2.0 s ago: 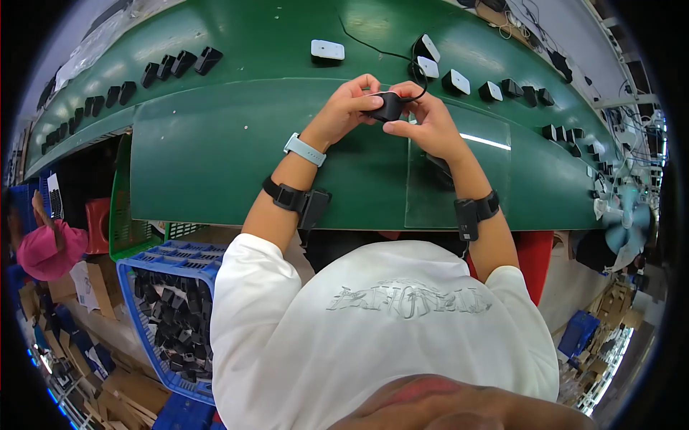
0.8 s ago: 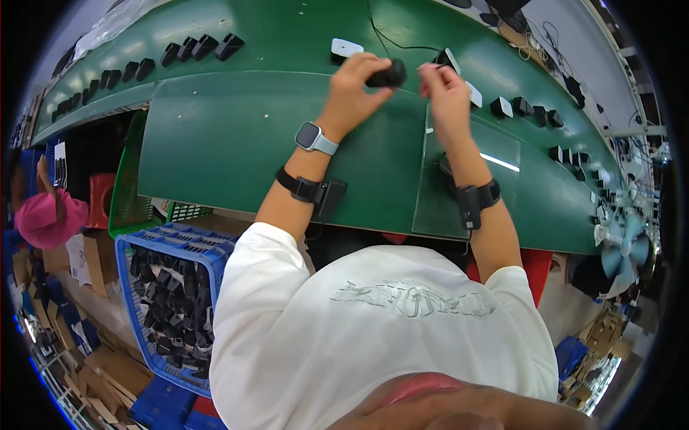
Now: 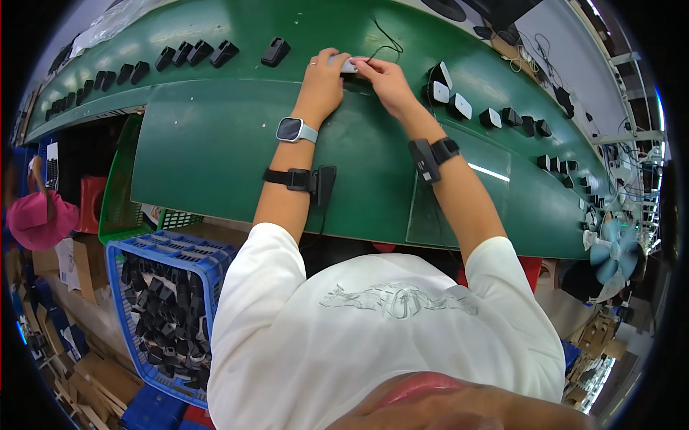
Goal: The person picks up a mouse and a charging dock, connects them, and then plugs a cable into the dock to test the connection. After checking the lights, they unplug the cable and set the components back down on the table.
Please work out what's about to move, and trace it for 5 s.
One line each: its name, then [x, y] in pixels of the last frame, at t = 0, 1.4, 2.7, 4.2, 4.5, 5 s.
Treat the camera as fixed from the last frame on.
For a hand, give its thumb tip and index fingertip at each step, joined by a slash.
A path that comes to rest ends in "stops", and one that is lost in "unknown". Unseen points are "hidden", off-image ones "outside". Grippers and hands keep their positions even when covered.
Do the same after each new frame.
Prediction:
black wireless mouse: [443, 180] [443, 180] [405, 78] [416, 80] [413, 81] [419, 82]
thin black cable: [396, 46] [401, 58] [350, 49] [344, 49] stops
black charging dock with white base: [350, 68] [377, 91] [375, 88] [380, 95] stops
left hand: [343, 80]/[348, 59] [384, 105]/[384, 76] [381, 97]/[385, 69] [380, 100]/[385, 73] [377, 98]/[382, 70] [381, 105]/[386, 74]
right hand: [359, 63]/[352, 63] [398, 89]/[397, 85] [386, 83]/[423, 48] [400, 96]/[424, 57] [396, 98]/[426, 59] [403, 96]/[432, 60]

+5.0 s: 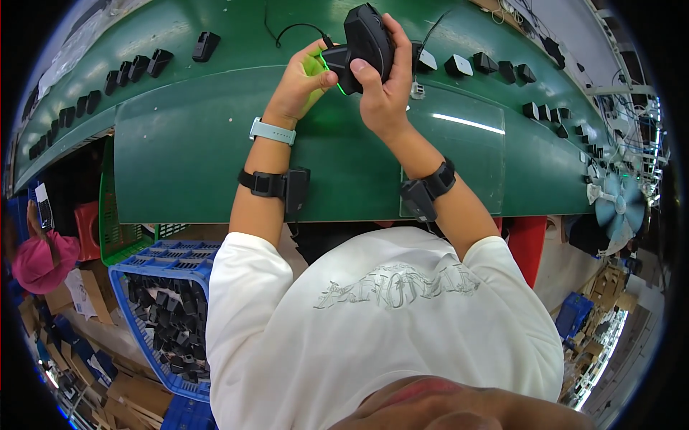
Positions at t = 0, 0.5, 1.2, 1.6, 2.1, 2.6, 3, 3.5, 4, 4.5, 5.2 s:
black wireless mouse: [369, 43] [381, 44] [363, 43] [364, 49] [432, 136] [446, 137] stops
thin black cable: [289, 28] [286, 34] [291, 33] [297, 31] [345, 11] [370, 33] [381, 33] [383, 40] [384, 36] [384, 32] [470, 24]
black charging dock with white base: [338, 67] [353, 71] [334, 62] [331, 63] [350, 67] [359, 77] [361, 76] [364, 78] [366, 65] [365, 67] [276, 32]
left hand: [337, 75]/[340, 42] [357, 80]/[340, 60] [342, 70]/[344, 42] [341, 77]/[349, 45] [340, 55]/[360, 55] [350, 62]/[353, 68] [350, 64]/[347, 67] [356, 68]/[351, 69] [340, 56]/[351, 54] [363, 84]/[365, 55] [287, 35]/[265, 25]
right hand: [358, 61]/[385, 18] [390, 48]/[390, 19] [347, 65]/[378, 17] [337, 78]/[376, 25] [425, 147]/[436, 116] [355, 95]/[362, 69] [352, 94]/[366, 66] [358, 94]/[367, 65] [358, 82]/[365, 60] [355, 79]/[364, 66] [473, 39]/[464, 40]

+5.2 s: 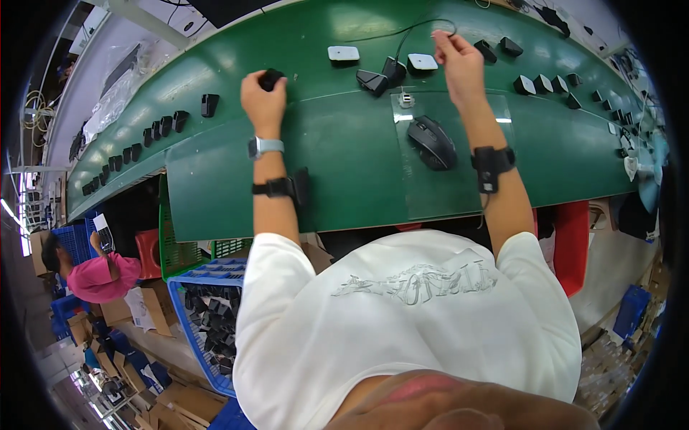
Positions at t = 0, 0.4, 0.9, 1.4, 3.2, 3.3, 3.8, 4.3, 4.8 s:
black wireless mouse: [432, 143] [432, 143] [432, 143] [432, 143] [387, 80] [387, 81] [362, 87] [364, 82] [451, 143]
thin black cable: [425, 21] [400, 24] [349, 59] [366, 53] [321, 64] [319, 65] [313, 74] [313, 74] [367, 50]
black charging dock with white base: [271, 80] [253, 85] stops
black charging dock with white base: [343, 56] [339, 58] [341, 88] [343, 93] [364, 96] [364, 96] [348, 97] [351, 102] [370, 99]
left hand: [283, 79]/[263, 75] [327, 67]/[320, 45] [355, 98]/[350, 77] [358, 103]/[349, 79] [366, 108]/[359, 80] [367, 108]/[359, 80] [357, 113]/[346, 83] [357, 109]/[347, 76] [352, 90]/[369, 86]
right hand: [432, 35]/[427, 39] [427, 80]/[416, 77] [375, 73]/[370, 75] [371, 80]/[371, 80] [380, 102]/[398, 64] [381, 103]/[399, 65] [363, 113]/[379, 66] [364, 112]/[380, 64] [444, 157]/[452, 122]

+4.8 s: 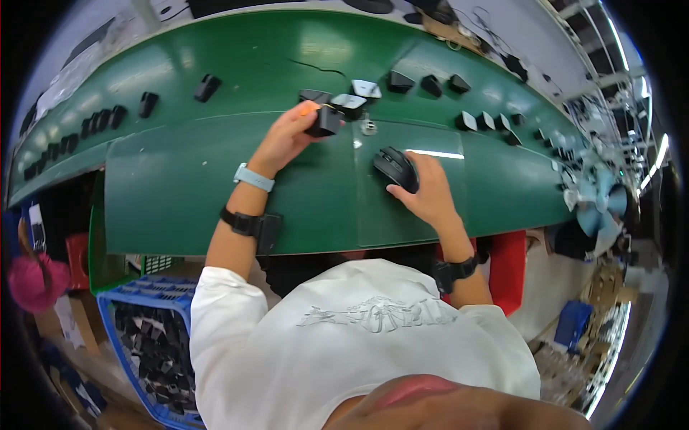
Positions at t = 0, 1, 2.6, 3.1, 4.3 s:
thin black cable: [332, 71] [330, 85] [387, 77] [328, 78] [314, 57]
black charging dock with white base: [324, 120] [323, 124] [234, 84] stops
black charging dock with white base: [314, 97] [314, 97] [308, 101] [325, 109] [310, 97]
left hand: [309, 109]/[325, 107] [312, 106]/[319, 115] [296, 107]/[301, 84] [331, 122]/[333, 103] [303, 91]/[311, 87]
right hand: [389, 183]/[401, 150] [321, 139]/[332, 117] [403, 125]/[397, 122] [347, 96]/[341, 94] [382, 168]/[388, 127]

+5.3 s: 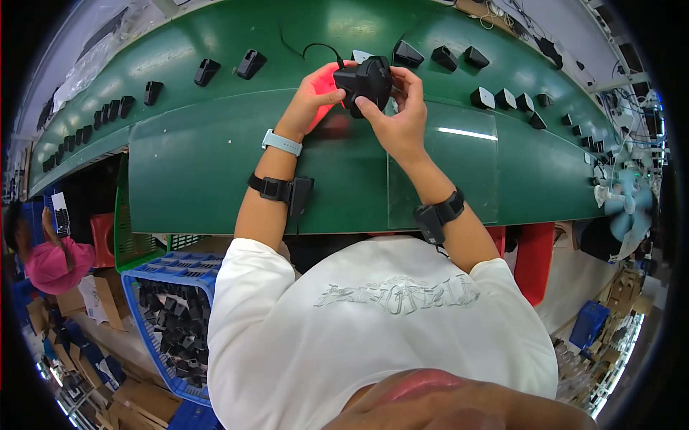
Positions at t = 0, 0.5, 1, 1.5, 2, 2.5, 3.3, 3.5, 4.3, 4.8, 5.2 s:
black wireless mouse: [371, 85] [372, 85] [371, 84] [379, 82] [377, 80] [387, 79] [389, 77] [383, 78] [356, 80] [423, 143] [442, 173]
thin black cable: [311, 45] [311, 47] [313, 47] [315, 49] [314, 52] [313, 48] [314, 51] [308, 51] [304, 59] [335, 35] [357, 39]
black charging dock with white base: [346, 82] [346, 84] [348, 85] [355, 91] [353, 89] [357, 94] [363, 93] [358, 93] [337, 93] [357, 79] [355, 82]
left hand: [347, 90]/[354, 63] [347, 95]/[354, 65] [344, 95]/[352, 65] [353, 102]/[356, 69] [353, 103]/[355, 69] [354, 103]/[355, 70] [359, 105]/[351, 74] [357, 102]/[349, 73] [340, 107]/[347, 68] [339, 72]/[355, 68] [335, 73]/[344, 67]
right hand: [360, 99]/[391, 68] [360, 99]/[390, 67] [361, 98]/[391, 67] [370, 92]/[398, 70] [366, 93]/[398, 71] [393, 82]/[399, 71] [383, 86]/[401, 68] [379, 88]/[397, 68] [336, 112]/[385, 64] [420, 161]/[440, 124] [454, 185]/[480, 127]

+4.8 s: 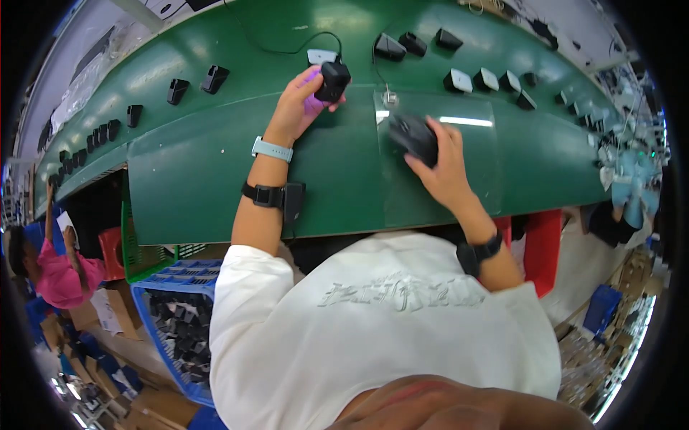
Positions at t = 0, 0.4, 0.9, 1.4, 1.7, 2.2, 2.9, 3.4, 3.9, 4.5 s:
black wireless mouse: [413, 139] [435, 168] stops
thin black cable: [312, 38] [336, 39] [330, 35] [324, 31] [329, 26] [359, 43] [381, 56] [387, 43] [407, 46] [400, 59]
black charging dock with white base: [333, 82] [332, 83] [331, 71] [328, 79] [334, 77] [361, 92] [387, 97] [232, 77] [268, 75] [268, 75]
black charging dock with white base: hidden hidden hidden hidden hidden [309, 82] [309, 82] [309, 82] [336, 79] [395, 107]
left hand: [319, 75]/[337, 69] [317, 76]/[327, 68] [307, 63]/[318, 56] [311, 68]/[326, 62] [312, 67]/[328, 62] [337, 77]/[356, 80] [379, 111]/[373, 82] [244, 71]/[224, 64] [339, 82]/[326, 72] [379, 84]/[381, 92]
right hand: [411, 158]/[429, 118] [441, 182]/[465, 120] [602, 251]/[659, 211] unknown

